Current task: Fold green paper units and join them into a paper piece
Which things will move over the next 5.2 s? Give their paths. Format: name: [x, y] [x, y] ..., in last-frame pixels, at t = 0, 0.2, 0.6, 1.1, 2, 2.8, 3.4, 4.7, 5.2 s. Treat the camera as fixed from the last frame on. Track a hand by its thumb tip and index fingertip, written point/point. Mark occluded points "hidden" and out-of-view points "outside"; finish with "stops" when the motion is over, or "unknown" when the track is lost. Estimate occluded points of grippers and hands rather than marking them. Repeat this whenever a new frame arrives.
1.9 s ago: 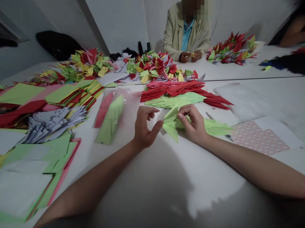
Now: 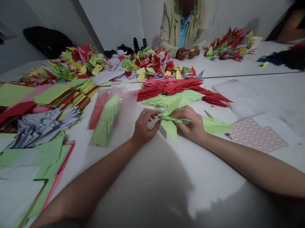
left hand: [158, 122]/[160, 115] [158, 121]/[160, 119] [158, 120]/[159, 117] [160, 121]/[160, 119] [162, 126]/[163, 126] [161, 124]/[161, 124] [160, 123]/[161, 123] [163, 130]/[165, 128] [162, 129]/[166, 127]
right hand: [176, 120]/[172, 119] [174, 122]/[172, 119] [173, 120]/[172, 115] [173, 121]/[169, 118] [173, 122]/[170, 122] [169, 125]/[170, 122] [173, 122]/[172, 120] [170, 128]/[169, 126] [172, 126]/[172, 125]

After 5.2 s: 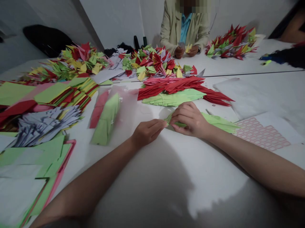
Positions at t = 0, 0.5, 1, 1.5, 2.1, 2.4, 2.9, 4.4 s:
green folded paper crane: [171, 121] [173, 120] [171, 119] [169, 119] [169, 120] [168, 120] [169, 122] [169, 114]
left hand: [163, 128]/[167, 126] [163, 127]/[167, 125] [162, 124]/[166, 121] [163, 125]/[166, 123] [163, 126]/[165, 124] [162, 124]/[163, 125] [163, 128]/[164, 129] [161, 122]/[161, 120]
right hand: [173, 125]/[173, 124] [176, 123]/[176, 121] [174, 124]/[174, 120] [171, 124]/[170, 120] [173, 124]/[171, 122] [172, 126]/[168, 123] [170, 128]/[169, 124] [177, 116]/[176, 114]

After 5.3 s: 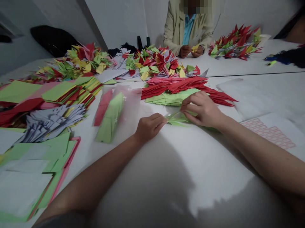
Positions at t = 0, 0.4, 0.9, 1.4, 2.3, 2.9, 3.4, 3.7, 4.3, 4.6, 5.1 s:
green folded paper crane: [175, 117] [175, 114] [174, 114] [174, 121] [172, 117] [174, 118] [172, 124] [171, 124] [172, 122] [172, 122] [170, 112]
left hand: [164, 122]/[166, 122] [164, 121]/[164, 121] [161, 118]/[162, 117] [167, 124]/[169, 121] [161, 117]/[162, 116] [161, 121]/[164, 117] [159, 123]/[165, 121] [161, 123]/[166, 121] [167, 123]/[168, 120] [166, 122]/[166, 122] [160, 115]/[160, 110]
right hand: [184, 114]/[182, 112] [183, 117]/[181, 112] [185, 114]/[181, 112] [176, 124]/[177, 122] [185, 115]/[183, 114] [183, 121]/[182, 113] [177, 125]/[174, 121] [178, 125]/[173, 124] [176, 124]/[174, 122] [176, 122]/[175, 120] [181, 114]/[182, 114]

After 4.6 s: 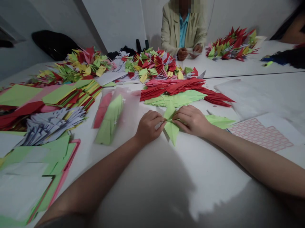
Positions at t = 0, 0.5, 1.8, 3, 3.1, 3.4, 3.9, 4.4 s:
green folded paper crane: [171, 124] [169, 114] [168, 125] [169, 122] [169, 121] [172, 123] [171, 115] [167, 108]
left hand: [165, 123]/[165, 123] [159, 117]/[159, 112] [164, 129]/[162, 131] [163, 127]/[159, 131] [163, 127]/[160, 130] [164, 127]/[162, 129] [165, 125]/[165, 125] [159, 114]/[162, 123]
right hand: [175, 123]/[173, 121] [180, 115]/[180, 115] [174, 127]/[171, 126] [186, 120]/[181, 119] [185, 120]/[181, 120] [179, 124]/[175, 122] [189, 114]/[188, 114] [189, 107]/[184, 100]

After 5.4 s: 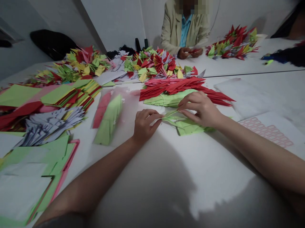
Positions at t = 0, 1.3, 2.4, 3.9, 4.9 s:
green folded paper crane: [172, 117] [175, 118] [169, 125] stops
left hand: [161, 120]/[163, 116] [165, 124]/[166, 121] [166, 127]/[168, 126] [165, 128]/[170, 127] [166, 131]/[166, 132]
right hand: [182, 113]/[178, 111] [191, 108]/[185, 108] [174, 127]/[170, 124] [175, 128]/[172, 126] [174, 130]/[172, 128]

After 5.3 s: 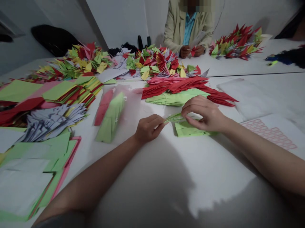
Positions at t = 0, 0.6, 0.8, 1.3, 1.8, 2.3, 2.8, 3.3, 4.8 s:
left hand: [165, 124]/[166, 124] [167, 124]/[170, 122] [167, 123]/[169, 119] [167, 122]/[166, 122] [167, 122]/[168, 120] [166, 122]/[168, 120] [170, 127]/[171, 125] [168, 126]/[171, 127] [162, 116]/[166, 112]
right hand: [185, 119]/[183, 118] [179, 125]/[177, 120] [179, 125]/[177, 121] [179, 120]/[176, 118] [178, 126]/[174, 120] [178, 124]/[176, 119] [178, 127]/[175, 126] [178, 128]/[174, 126] [183, 117]/[182, 114]

